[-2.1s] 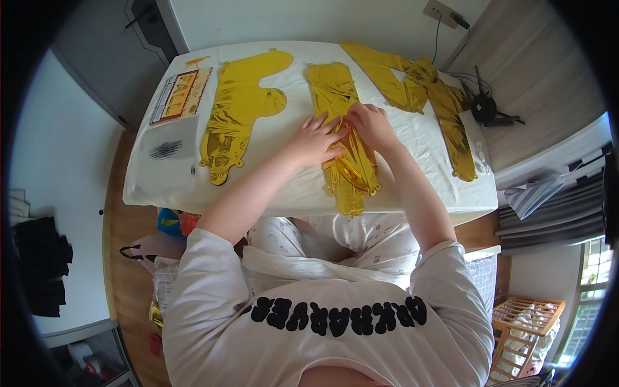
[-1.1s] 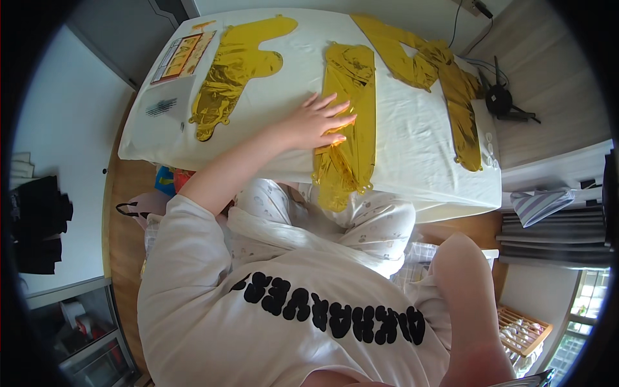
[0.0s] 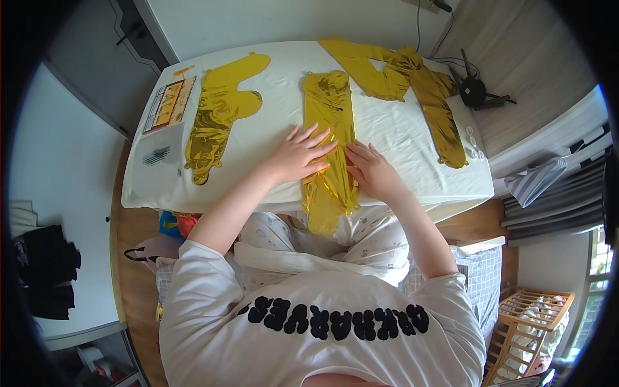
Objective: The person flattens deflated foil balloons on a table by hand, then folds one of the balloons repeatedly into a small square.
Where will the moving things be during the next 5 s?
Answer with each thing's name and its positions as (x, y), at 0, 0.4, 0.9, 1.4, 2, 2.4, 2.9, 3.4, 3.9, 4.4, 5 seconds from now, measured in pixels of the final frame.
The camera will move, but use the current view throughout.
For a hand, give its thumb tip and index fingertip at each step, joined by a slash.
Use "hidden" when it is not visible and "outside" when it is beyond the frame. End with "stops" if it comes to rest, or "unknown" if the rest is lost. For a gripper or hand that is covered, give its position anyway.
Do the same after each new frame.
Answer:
long gold foil balloon: (329, 145) (330, 148) (331, 153) (331, 157) (331, 157) (331, 157) (331, 156) (331, 157) (334, 152) (335, 144) (334, 160)
right hand: (350, 168)/(348, 150) (356, 176)/(353, 166) (369, 188)/(358, 177) (363, 200)/(362, 190) (356, 201)/(345, 186) (345, 205)/(324, 193) (346, 209)/(327, 198) (353, 209)/(338, 193) (363, 196)/(357, 185) (361, 189)/(355, 178) (361, 203)/(350, 195)

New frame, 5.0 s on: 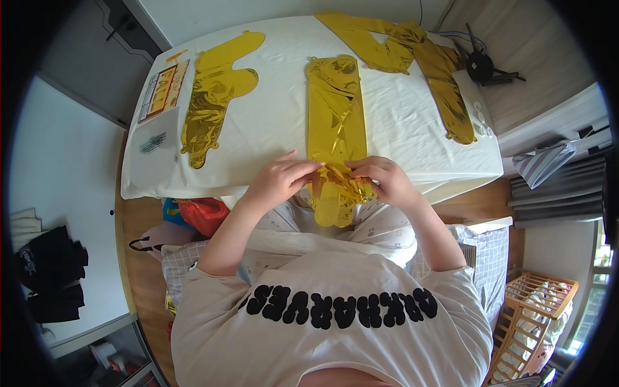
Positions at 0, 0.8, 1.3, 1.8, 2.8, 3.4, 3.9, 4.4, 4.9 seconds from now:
long gold foil balloon: (337, 135) (337, 134) (337, 130) (335, 114) stops
left hand: (305, 179)/(318, 165) (306, 177)/(322, 161) (317, 178)/(324, 170) (323, 165)/(311, 155) (312, 156)/(296, 120) (344, 193)/(338, 158) stops
right hand: (366, 180)/(354, 172) (368, 179)/(357, 165) (362, 184)/(351, 171) (354, 151)/(358, 159) (349, 140)/(357, 149) (349, 138)/(355, 148) (353, 140)/(358, 144) (366, 177)/(362, 168) (362, 177)/(359, 167)

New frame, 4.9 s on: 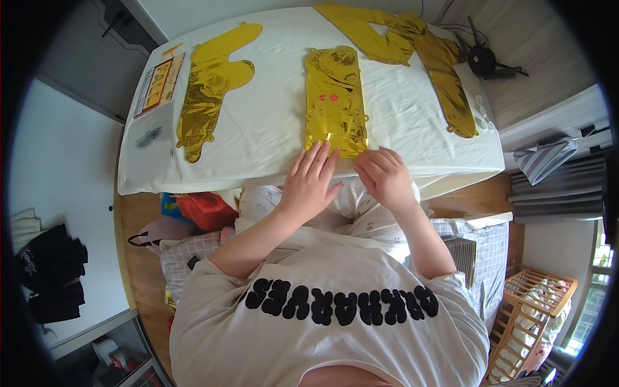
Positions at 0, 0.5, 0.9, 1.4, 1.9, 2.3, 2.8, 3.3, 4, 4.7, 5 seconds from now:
left hand: (339, 185)/(336, 151) (334, 180)/(330, 148) (296, 167)/(301, 151) (285, 166)/(302, 156) (287, 185)/(307, 164) (293, 193)/(314, 174) (299, 193)/(315, 173) outside outside (333, 251)/(337, 221) (318, 177)/(327, 145)
right hand: (361, 169)/(358, 159) (329, 172)/(328, 129) (329, 173)/(327, 130) (329, 172)/(325, 133) unknown

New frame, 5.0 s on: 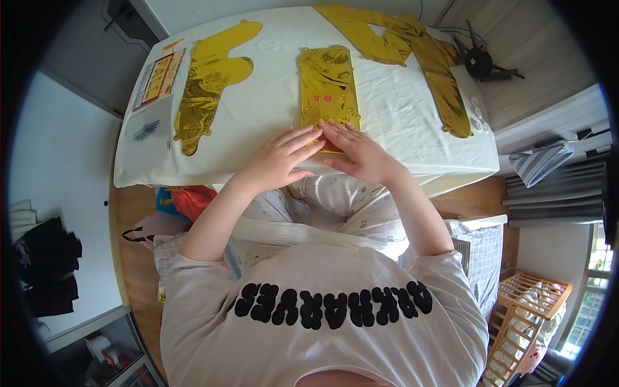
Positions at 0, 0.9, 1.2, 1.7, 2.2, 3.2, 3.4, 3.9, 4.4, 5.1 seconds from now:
long gold foil balloon: (329, 100) (329, 99) (328, 100) (329, 100) (328, 100) (331, 99) (335, 107) (344, 120) (344, 119) (346, 110)
left hand: (312, 174)/(322, 142) (337, 140)/(337, 123) (347, 139)/(348, 112) (349, 142)/(348, 112) unknown
right hand: (329, 162)/(323, 124) (357, 125)/(363, 116) (358, 126)/(358, 119) (361, 130)/(355, 124) (369, 139)/(358, 130) (359, 166)/(356, 127) (360, 176)/(356, 138) (366, 167)/(362, 156) (366, 166)/(361, 155) (371, 149)/(373, 147)

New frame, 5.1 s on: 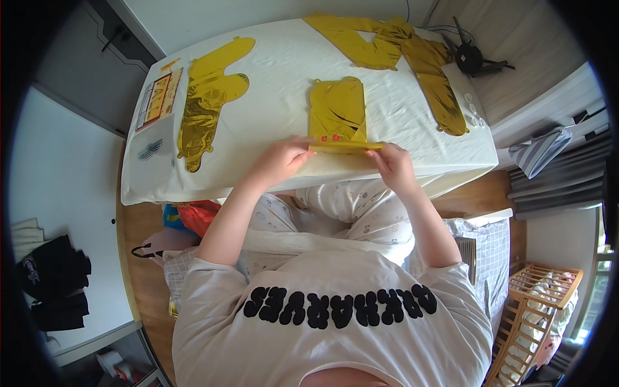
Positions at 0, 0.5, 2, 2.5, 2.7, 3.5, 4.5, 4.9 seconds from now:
left hand: (306, 154)/(316, 144) (309, 138)/(304, 125) (318, 125)/(314, 110) (345, 140)/(354, 111) (346, 141)/(354, 111) unknown
right hand: (367, 155)/(369, 152) (368, 122)/(370, 132) (355, 113)/(361, 127) (358, 117)/(362, 127) (371, 129)/(377, 123) (361, 167)/(358, 151) (358, 148)/(346, 132) (351, 142)/(345, 131)

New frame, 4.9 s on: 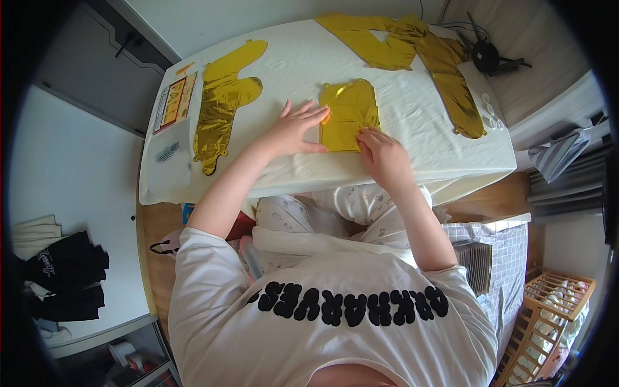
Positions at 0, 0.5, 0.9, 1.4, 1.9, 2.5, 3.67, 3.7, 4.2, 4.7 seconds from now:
long gold foil balloon: (349, 117) (348, 115) (348, 114) (348, 115) (348, 115) (348, 115) (342, 126) (341, 128) (336, 155) (336, 166)
left hand: (322, 153)/(327, 109) (317, 152)/(316, 115) (314, 154)/(318, 128) (311, 143)/(313, 126) (320, 136)/(313, 121) (321, 139)/(320, 112) (312, 160)/(314, 156) (312, 163)/(313, 159) (324, 183)/(344, 159) (321, 175)/(334, 161)
right hand: (366, 145)/(359, 134) (333, 139)/(336, 113) (333, 138)/(335, 113) (331, 142)/(330, 116) (330, 146)/(330, 117) (326, 146)/(329, 117) (360, 162)/(360, 149) (361, 164)/(361, 152) (368, 189)/(364, 183) (368, 175)/(371, 164)

